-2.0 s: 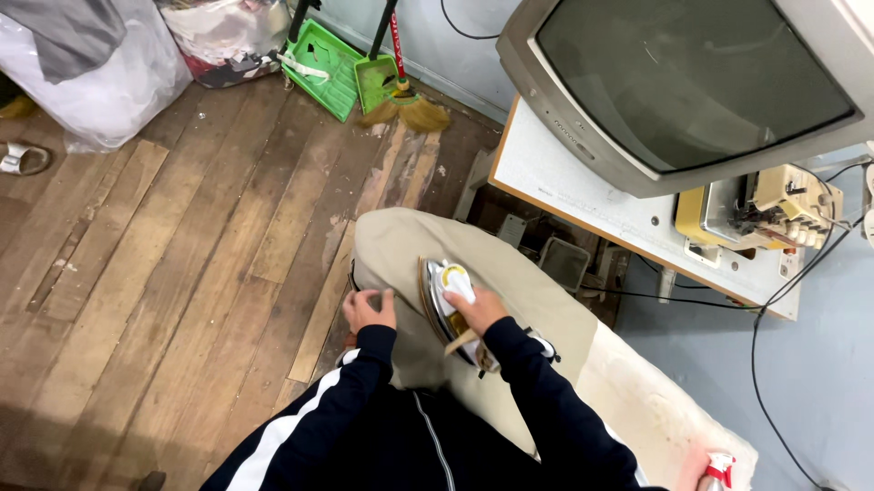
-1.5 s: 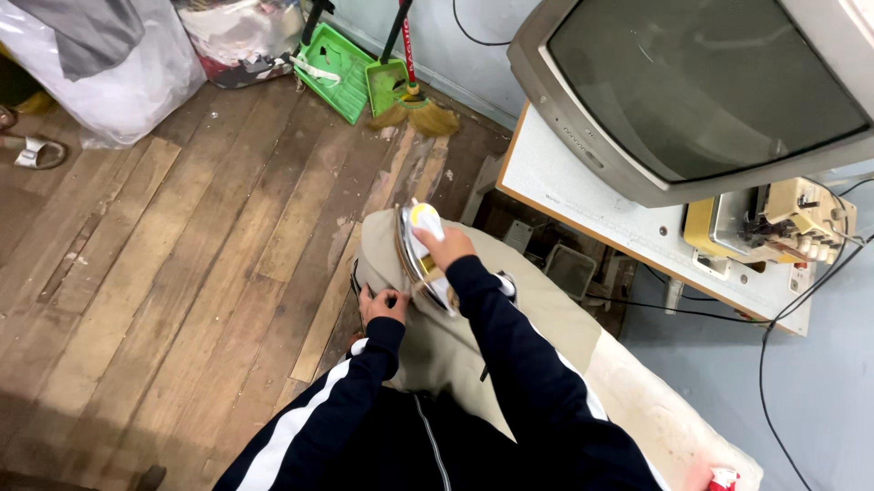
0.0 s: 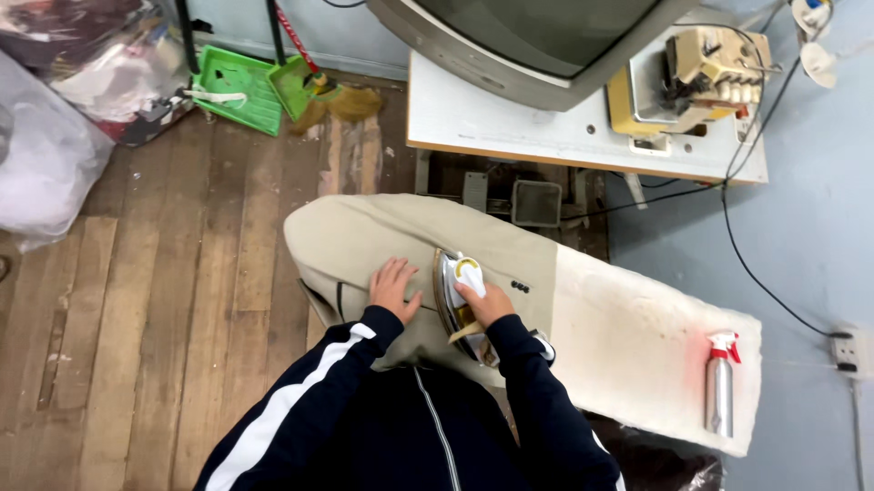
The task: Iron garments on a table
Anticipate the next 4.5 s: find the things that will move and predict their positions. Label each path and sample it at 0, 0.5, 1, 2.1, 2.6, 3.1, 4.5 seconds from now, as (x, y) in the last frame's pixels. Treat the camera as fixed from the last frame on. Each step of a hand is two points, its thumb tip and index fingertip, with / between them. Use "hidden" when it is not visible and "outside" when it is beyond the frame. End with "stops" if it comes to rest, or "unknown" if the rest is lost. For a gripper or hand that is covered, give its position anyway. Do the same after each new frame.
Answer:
white and chrome clothes iron: (463, 303) (577, 349) (687, 396) (691, 370) (678, 360) (663, 353) (663, 332)
beige jacket with black trim: (417, 266) (434, 275) (429, 274) (449, 284) (435, 277) (424, 272) (433, 289)
left hand: (418, 292)/(413, 270) (436, 303)/(428, 278) (513, 325)/(511, 315) (271, 179)/(276, 162) unknown
right hand: (454, 284)/(469, 295) (551, 341)/(558, 349) (688, 380)/(660, 416) (657, 346)/(651, 378) (642, 353)/(633, 375) (660, 326)/(665, 343) (568, 334)/(574, 337)

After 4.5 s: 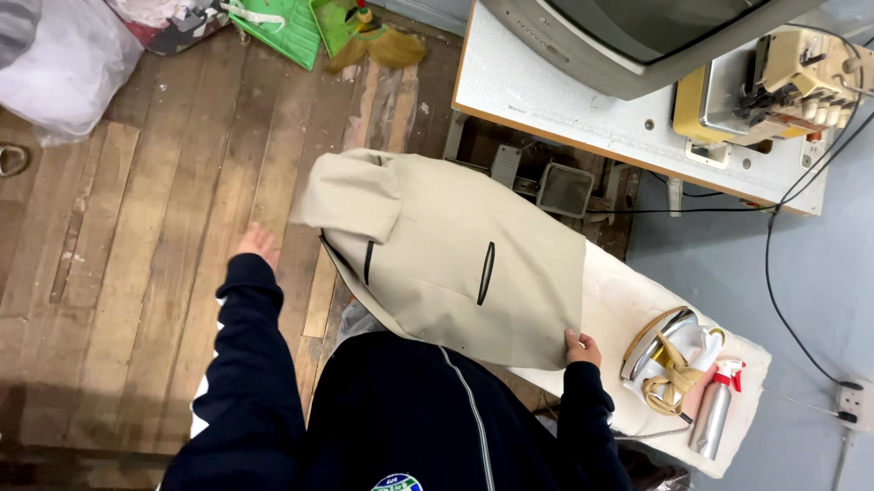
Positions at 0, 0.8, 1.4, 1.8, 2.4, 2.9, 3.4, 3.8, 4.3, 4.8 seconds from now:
beige jacket with black trim: (444, 259) (453, 253) (452, 248) (379, 217) (241, 226) (228, 178) (404, 207) (409, 219) (417, 211) (400, 206)
left hand: (258, 215)/(259, 222) (394, 182)/(367, 148) (371, 176)/(348, 167) (266, 181)/(264, 183) (164, 185)/(178, 189) (168, 102)/(163, 115) (418, 245)/(398, 248) (417, 253)/(403, 253) (379, 124)/(346, 82) (377, 124)/(362, 111)
right hand: (573, 330)/(577, 334) (553, 349)/(545, 355) (564, 320)/(563, 327) (508, 186)/(533, 182) (269, 267)/(276, 263) (319, 264)/(328, 263) (581, 299)/(581, 297) (557, 300)/(558, 308) (587, 312)/(580, 318) (568, 314)/(562, 322)

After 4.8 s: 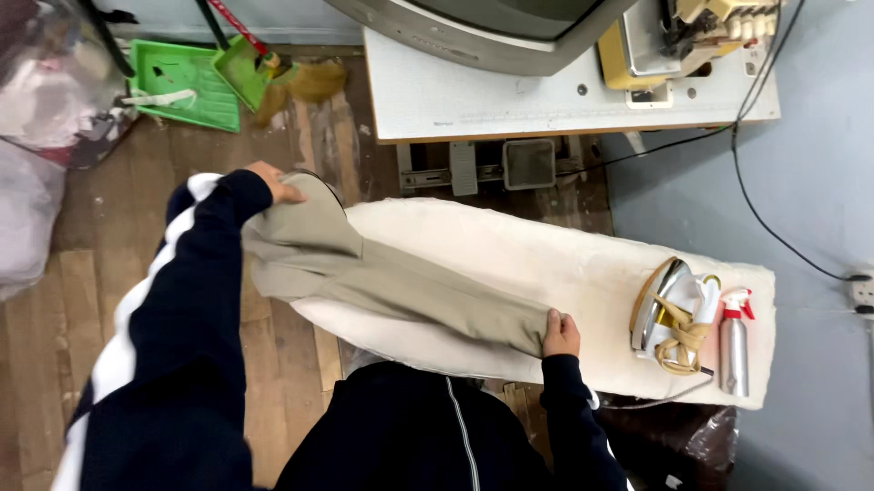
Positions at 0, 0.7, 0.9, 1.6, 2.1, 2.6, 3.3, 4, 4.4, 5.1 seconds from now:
beige jacket with black trim: (355, 262) (317, 283) (364, 259) (374, 271) (379, 270) (379, 262) (378, 269) (382, 267) (393, 268) (379, 269)
left hand: (302, 190)/(284, 180) (264, 258)/(239, 238) (329, 213)/(307, 194) (322, 235)/(311, 210) (351, 224)/(333, 213) (332, 220)/(314, 220) (348, 235)/(339, 233) (348, 227)/(338, 223) (349, 224)/(341, 220) (331, 214)/(330, 208)
right hand: (556, 309)/(553, 317) (566, 290)/(564, 282) (554, 291)/(550, 288) (568, 306)/(570, 300) (557, 294)/(563, 294) (546, 303)/(571, 285) (483, 283)/(495, 275) (542, 298)/(545, 299) (535, 308)/(541, 314) (472, 336)/(480, 313)

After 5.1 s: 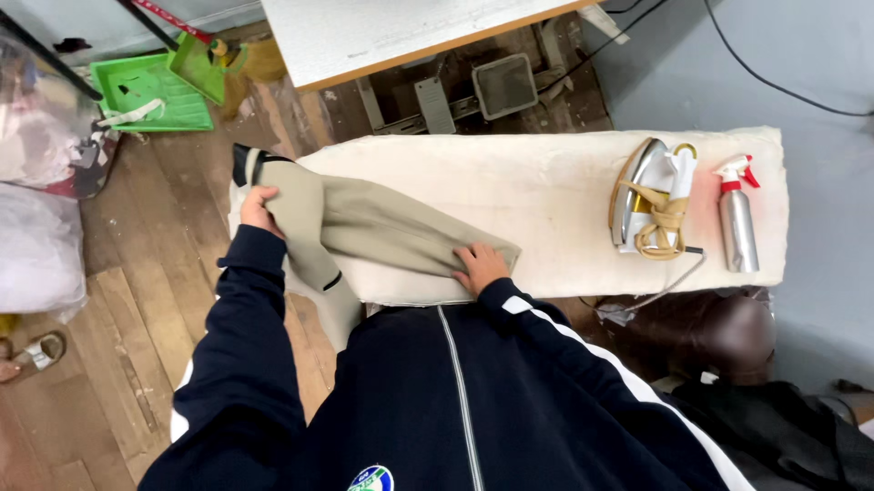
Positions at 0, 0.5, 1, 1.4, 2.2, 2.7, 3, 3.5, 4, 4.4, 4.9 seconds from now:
white and chrome clothes iron: (651, 198) (651, 198) (651, 198) (650, 199) (651, 198) (650, 198) (646, 201) (559, 239) (363, 239) (441, 261) (366, 228)
beige jacket with black trim: (341, 225) (346, 221) (348, 222) (357, 231) (350, 228) (347, 230) (356, 230) (360, 235) (316, 247) (334, 232) (310, 246)
left hand: (278, 181)/(282, 177) (281, 165)/(288, 165) (309, 214)/(286, 216) (315, 212)/(293, 220) (311, 208)/(282, 223) (313, 209)/(284, 224) (313, 206)/(289, 217) (303, 209)/(287, 212) (314, 215)/(301, 208) (292, 203)/(292, 201) (297, 183)/(293, 193)
right hand: (452, 272)/(455, 248) (458, 278)/(469, 261) (522, 241)/(528, 236) (668, 160)/(684, 133) (690, 134)/(686, 138) (694, 133)/(691, 138) (664, 177)/(685, 183) (556, 243)/(568, 229) (351, 245)/(358, 225) (435, 269)/(450, 253) (348, 228)/(371, 217)

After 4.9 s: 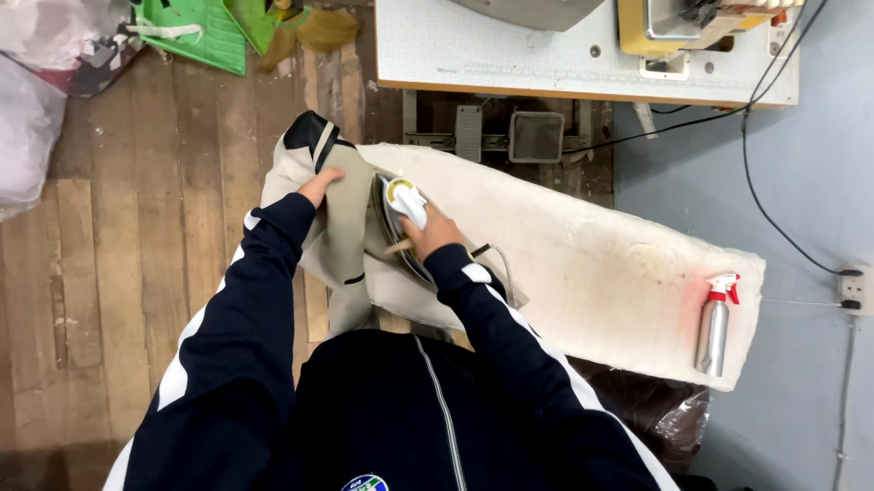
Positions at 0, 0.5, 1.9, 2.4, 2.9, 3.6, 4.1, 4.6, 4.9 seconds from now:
white and chrome clothes iron: (403, 224) (458, 272) (410, 233) (464, 300) (519, 364) (514, 300) (520, 307) (540, 325) (523, 305)
beige jacket with black trim: (352, 225) (370, 212) (362, 214) (367, 212) stops
left hand: (369, 161)/(349, 167) (356, 148)/(352, 157) (369, 158)/(349, 163) (369, 160)/(345, 166) (373, 162)/(338, 165) (364, 163)/(338, 171) stops
right hand: (396, 219)/(418, 216) (452, 280)/(474, 276) (394, 233)/(417, 227) (453, 295)/(479, 289) (515, 367)/(536, 366) (518, 318)/(527, 309) (527, 317)/(533, 313) (548, 334)/(555, 327) (520, 321)/(533, 316)

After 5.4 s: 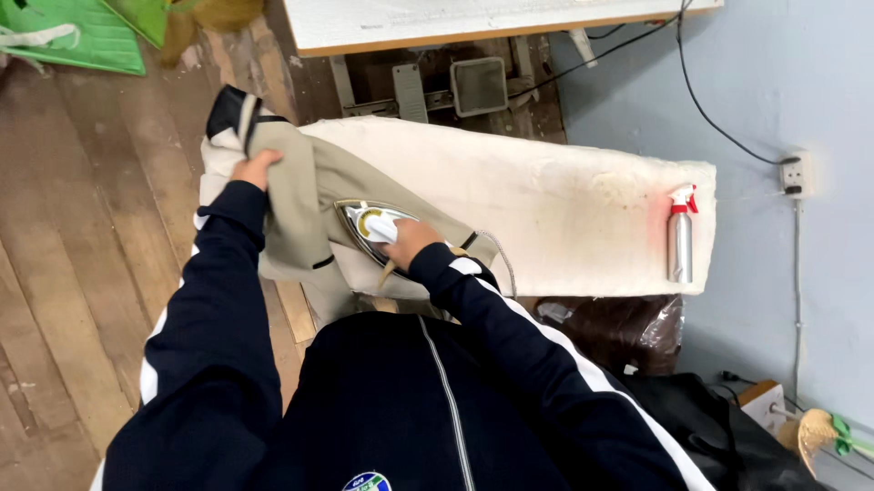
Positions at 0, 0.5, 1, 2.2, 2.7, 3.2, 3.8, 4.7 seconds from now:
white and chrome clothes iron: (376, 230) (386, 245) (377, 246) (472, 275) (478, 296) (503, 313) (455, 256) (503, 269)
left hand: (295, 149)/(268, 157) (280, 151)/(246, 156) (277, 149)/(242, 148) (281, 153)/(236, 154) (284, 151)/(241, 153) (273, 150)/(237, 148) (285, 154)/(238, 154) (284, 153)/(239, 155)
right hand: (377, 240)/(392, 238) (386, 254)/(402, 252) (382, 259)/(387, 252) (477, 287)/(497, 265) (485, 304)/(497, 298) (508, 316)/(521, 299) (457, 252)/(472, 248) (509, 263)/(521, 265)

